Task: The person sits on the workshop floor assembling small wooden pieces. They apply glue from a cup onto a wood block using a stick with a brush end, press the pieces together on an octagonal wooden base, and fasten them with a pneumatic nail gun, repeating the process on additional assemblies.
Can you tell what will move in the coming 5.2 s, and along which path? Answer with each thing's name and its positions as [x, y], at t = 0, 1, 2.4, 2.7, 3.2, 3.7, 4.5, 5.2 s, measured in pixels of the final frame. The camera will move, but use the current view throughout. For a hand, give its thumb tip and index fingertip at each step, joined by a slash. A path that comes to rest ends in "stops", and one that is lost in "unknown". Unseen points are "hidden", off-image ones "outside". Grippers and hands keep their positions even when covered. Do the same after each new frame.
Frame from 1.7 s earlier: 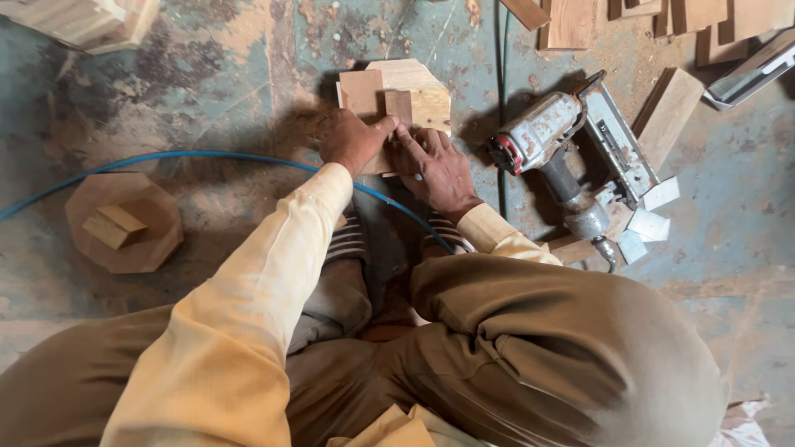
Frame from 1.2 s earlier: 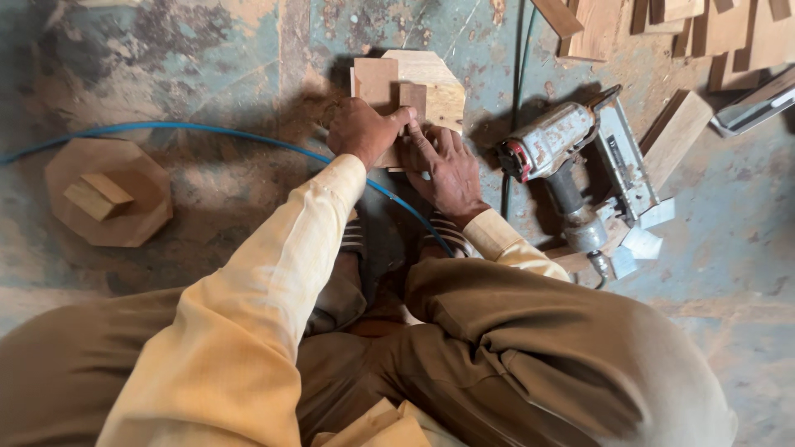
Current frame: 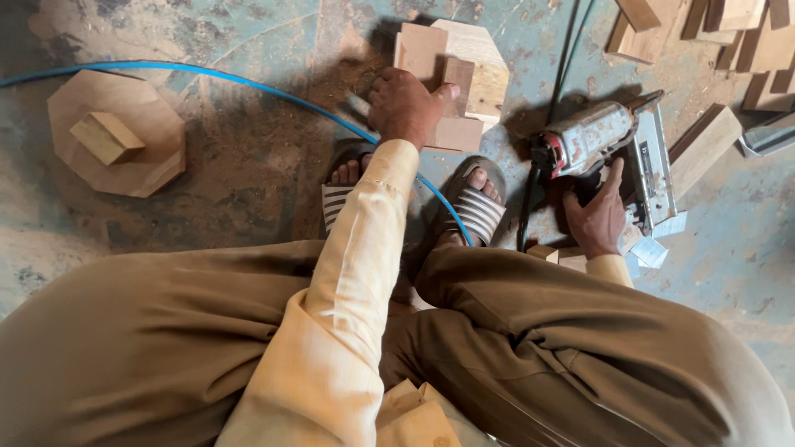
L-shaped wooden jig: [422, 68] [410, 49] [385, 39] [381, 53] [392, 54] [394, 62] [404, 77] [402, 89]
large silver and red nail gun: [606, 155] [686, 173] [567, 58] [567, 75] [595, 80] [577, 87] [564, 146] [565, 170]
small dark wood block: [457, 83] [447, 69] [421, 58] [421, 73] [436, 75] [434, 82] [435, 82] [438, 95]
left hand: [457, 90]/[389, 80] [445, 74]/[372, 59] [415, 62]/[347, 49] [422, 86]/[347, 73] [429, 83]/[356, 72] [429, 87]/[361, 75] [430, 92]/[363, 79] [429, 102]/[365, 87]
right hand: [569, 194]/[625, 158] [633, 203]/[650, 221] [469, 89]/[478, 92] [482, 132]/[495, 135] [507, 129]/[515, 117] [511, 139]/[518, 143] [506, 199]/[512, 195] [513, 231]/[518, 228]

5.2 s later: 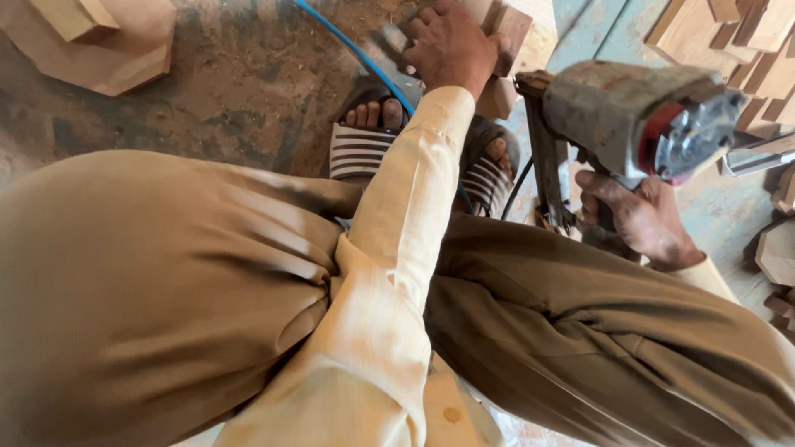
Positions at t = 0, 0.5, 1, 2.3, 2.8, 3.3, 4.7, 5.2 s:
L-shaped wooden jig: [482, 17] [498, 86] [495, 97] [480, 55] [403, 16] [386, 9] [392, 21] [399, 16]
large silver and red nail gun: [615, 137] [606, 108] [592, 121] [644, 193] stops
small dark wood block: [511, 35] [516, 21] [514, 31] [519, 60] [519, 60] [522, 55] hidden hidden
octagonal wooden base: [529, 31] [529, 31] [529, 31] [529, 31] [529, 31] [519, 51] [512, 68] [511, 71]
left hand: [505, 38]/[440, 7] [519, 6]/outside [523, 20]/outside [476, 16]/[456, 14] outside [493, 25]/[478, 9] outside [415, 21]/outside
right hand: [583, 178]/[583, 178] [575, 148]/[577, 145] [566, 160]/[571, 160] [543, 161]/[587, 130] [508, 162]/[537, 132] [501, 77]/[569, 39] [528, 127]/[522, 122] [524, 129]/[518, 123]

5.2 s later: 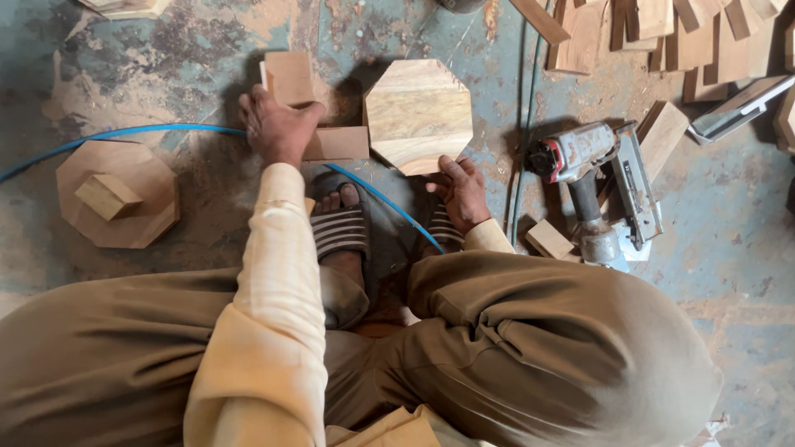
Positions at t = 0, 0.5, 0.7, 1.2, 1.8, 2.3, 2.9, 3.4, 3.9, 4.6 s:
L-shaped wooden jig: [298, 109] [392, 119] [390, 126] [392, 127] [394, 130] [378, 123] [382, 118] [388, 125] [397, 129] [401, 119]
small dark blue nail gun: hidden hidden hidden hidden hidden hidden [546, 317] [605, 362] [660, 259] [504, 142]
left hand: [317, 109]/[264, 89] [400, 114]/[363, 96] [378, 110]/[358, 112] [373, 112]/[361, 109] [399, 121]/[379, 119] [384, 116]/[369, 106] [382, 114]/[375, 96] [391, 121]/[376, 106] [401, 120]/[384, 109] [406, 114]/[386, 107]
right hand: [446, 158]/[441, 156] [454, 155]/[441, 156] [458, 154]/[444, 158] [460, 154]/[434, 152] [447, 156]/[429, 160] [430, 157]/[414, 164] [549, 338]/[578, 342] [579, 372]/[575, 361] [629, 305]/[628, 282] [501, 171]/[512, 176]

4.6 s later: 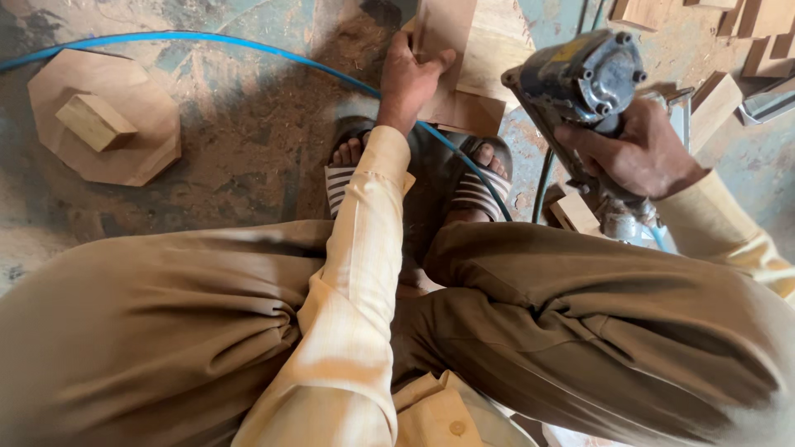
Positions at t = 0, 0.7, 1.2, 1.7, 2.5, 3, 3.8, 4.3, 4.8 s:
L-shaped wooden jig: [445, 60] [443, 64] outside [454, 25] [431, 61] [432, 64] [441, 58] [455, 52] [457, 52]
small dark blue nail gun: [581, 102] [609, 177] [590, 192] [582, 199] [584, 197] [590, 195] [597, 96] [541, 14] [543, 17]
octagonal wooden base: [484, 50] [484, 40] outside [490, 24] [473, 52] [475, 51] [481, 42] stops
left hand: [452, 54]/[426, 43] [441, 36]/[443, 37] outside outside [430, 28]/[390, 22] [434, 29]/[399, 31] [442, 29]/[420, 27] [443, 19]/[416, 39] [443, 18]/[418, 38]
right hand: [574, 137]/[581, 144] [586, 201]/[591, 217] [569, 210]/[571, 226] [559, 217]/[565, 226] [563, 219]/[569, 220] [566, 215]/[582, 215] [585, 125]/[584, 115] [534, 45]/[549, 55] [531, 45]/[548, 54]

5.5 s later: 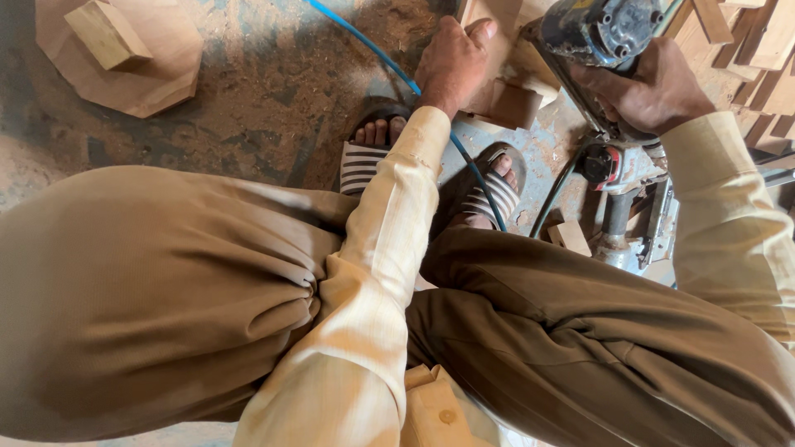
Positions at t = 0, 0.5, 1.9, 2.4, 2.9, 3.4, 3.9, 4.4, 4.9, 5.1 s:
L-shaped wooden jig: [492, 60] [493, 61] [501, 66] [502, 63] [502, 66] [502, 65] [503, 68] [498, 71] [454, 57] [451, 55]
small dark blue nail gun: [594, 47] [597, 48] [576, 87] [561, 80] [568, 91] [568, 94] [563, 97] [587, 131] [562, 328] [558, 354]
octagonal wooden base: [522, 52] [523, 53] [533, 46] [534, 36] [535, 39] [536, 41] [534, 41] [533, 53] [498, 58] [487, 54]
left hand: [489, 22]/[455, 34] [490, 22]/[458, 33] [493, 24]/[461, 34] [496, 21]/[464, 30] [497, 23]/[463, 28] [496, 24]/[468, 29] [495, 24]/[471, 33] [492, 26]/[468, 27] [452, 19]/[433, 20] [439, 23]/[427, 24]
right hand: [579, 74]/[582, 69] [580, 79]/[586, 66] [579, 124]/[575, 88] [576, 121]/[566, 86] [578, 127]/[573, 91] [578, 130]/[568, 86] [571, 131]/[568, 92] [592, 155]/[597, 111] [570, 338]/[557, 326] [557, 356]/[541, 340]

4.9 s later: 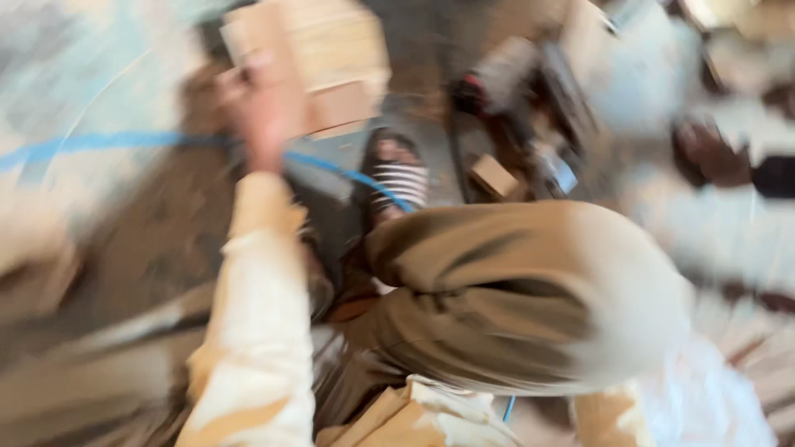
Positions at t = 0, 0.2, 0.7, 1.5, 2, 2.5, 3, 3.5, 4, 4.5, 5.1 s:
L-shaped wooden jig: [283, 81] [282, 81] [285, 87] [188, 60] [178, 50] [184, 43] stops
small dark blue nail gun: [535, 246] [561, 267] [570, 300] [542, 299] [523, 298] [523, 298] hidden hidden hidden hidden hidden
octagonal wooden base: [325, 56] [313, 58] [318, 61] [335, 55] [513, 61] hidden hidden hidden hidden hidden hidden
striped octagonal wooden base: hidden hidden hidden hidden outside outside outside outside outside [324, 58] [339, 62]
left hand: [259, 51]/[251, 61] [248, 63]/[243, 68] [253, 69]/[251, 76] [159, 77]/[149, 90] [186, 41]/[179, 37] outside outside outside outside [283, 37]/[275, 28] [314, 116]/[310, 120]
right hand: [562, 246]/[547, 242] [563, 268]/[543, 263] [571, 291]/[560, 295] [374, 78]/[371, 93] [568, 74]/[553, 52] [459, 110]/[448, 105] [381, 145]/[380, 139] [374, 132]/[374, 125] [364, 155]/[367, 149] [372, 156]/[372, 153] [386, 69]/[395, 47]

